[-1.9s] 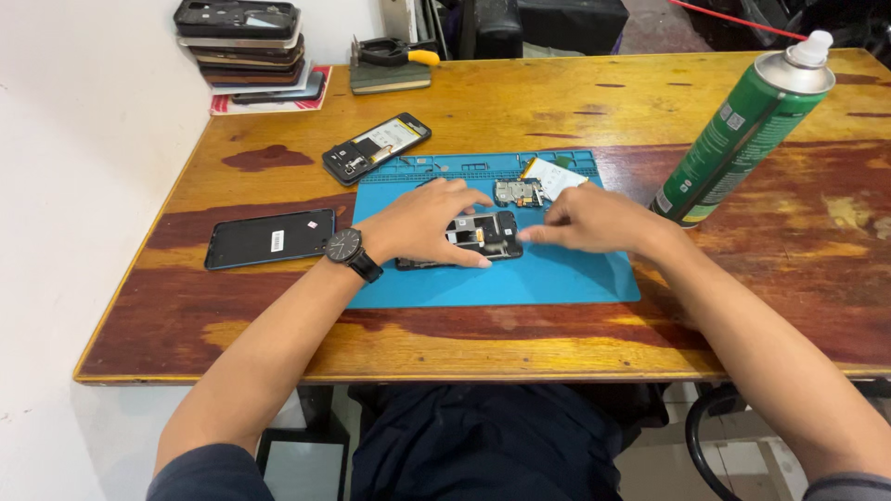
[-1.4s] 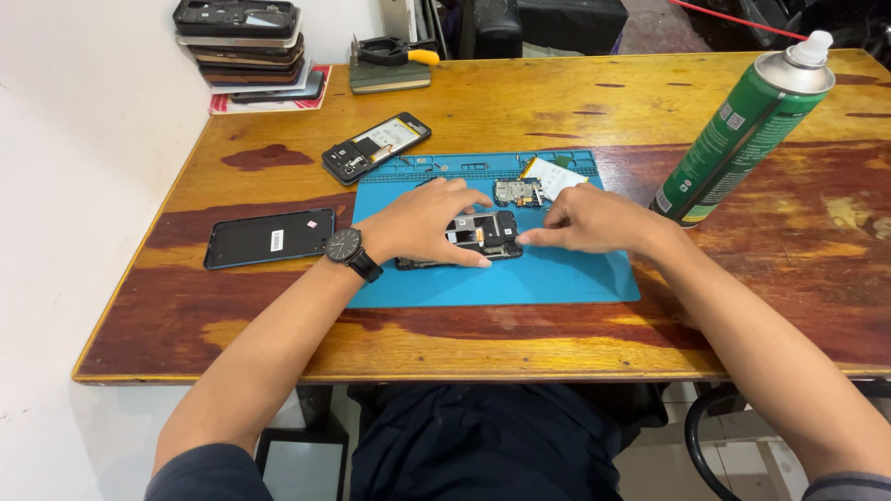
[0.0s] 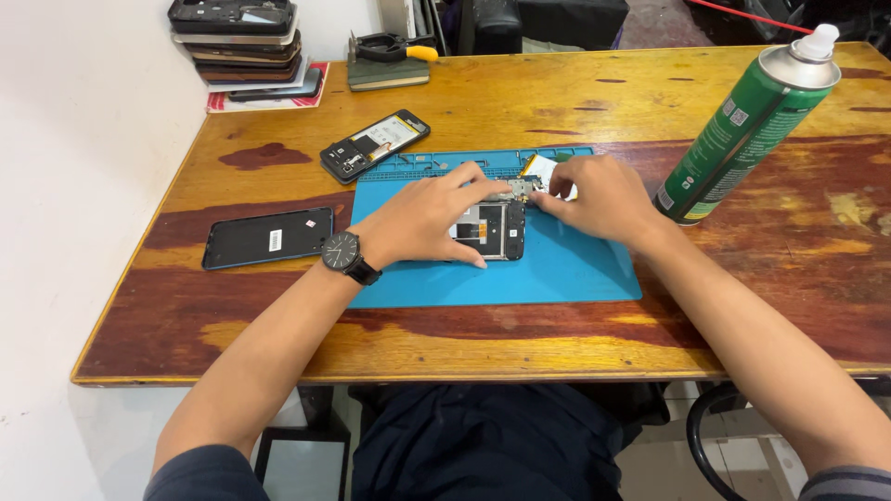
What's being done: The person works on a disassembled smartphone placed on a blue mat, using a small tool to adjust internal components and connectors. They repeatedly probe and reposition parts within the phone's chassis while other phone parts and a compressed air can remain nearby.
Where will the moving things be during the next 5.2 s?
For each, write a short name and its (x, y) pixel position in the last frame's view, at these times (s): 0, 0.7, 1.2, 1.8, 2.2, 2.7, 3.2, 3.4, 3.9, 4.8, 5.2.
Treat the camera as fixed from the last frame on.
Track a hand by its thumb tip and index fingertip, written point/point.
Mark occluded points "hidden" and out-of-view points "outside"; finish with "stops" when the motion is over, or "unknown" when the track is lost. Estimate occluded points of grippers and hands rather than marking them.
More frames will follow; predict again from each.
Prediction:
open smartphone chassis: (471, 232) (471, 236) (463, 235) (466, 236) (461, 236) (458, 235) (458, 230) (456, 232) (465, 236) (479, 271) (482, 265)
left hand: (481, 267)/(509, 188) (501, 219)/(498, 202) (489, 243)/(498, 200) (480, 220)/(499, 201) (478, 220)/(494, 201) (458, 263)/(469, 207) (461, 261)/(456, 217) (459, 222)/(448, 208) (459, 275)/(470, 207) (493, 307)/(471, 191) (490, 323)/(477, 188)
right hand: (537, 200)/(559, 196) (533, 213)/(548, 205) (504, 230)/(518, 190) (487, 260)/(505, 209) (484, 260)/(501, 203) (488, 268)/(503, 210) (488, 261)/(501, 199) (489, 261)/(501, 200) (539, 260)/(526, 209) (578, 199)/(586, 195) (575, 199)/(582, 192)

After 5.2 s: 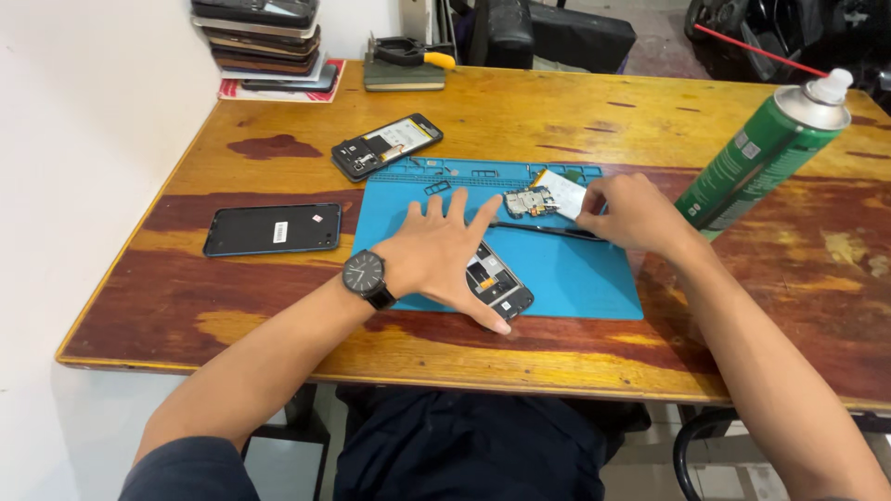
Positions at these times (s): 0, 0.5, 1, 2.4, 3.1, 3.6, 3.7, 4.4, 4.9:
open smartphone chassis: (489, 276) (487, 257) (492, 256) (486, 253) (494, 255) stops
left hand: (493, 333)/(489, 200) (465, 314)/(508, 197) (483, 315)/(506, 214) (470, 331)/(509, 214) (478, 329)/(506, 215) (487, 320)/(506, 215) stops
right hand: (582, 219)/(589, 214) (525, 268)/(521, 265) (506, 280)/(507, 275) (480, 301)/(470, 280) (508, 265)/(506, 257) (519, 273)/(504, 267) (519, 271)/(502, 265) (525, 274)/(517, 268) (518, 270)/(509, 268)

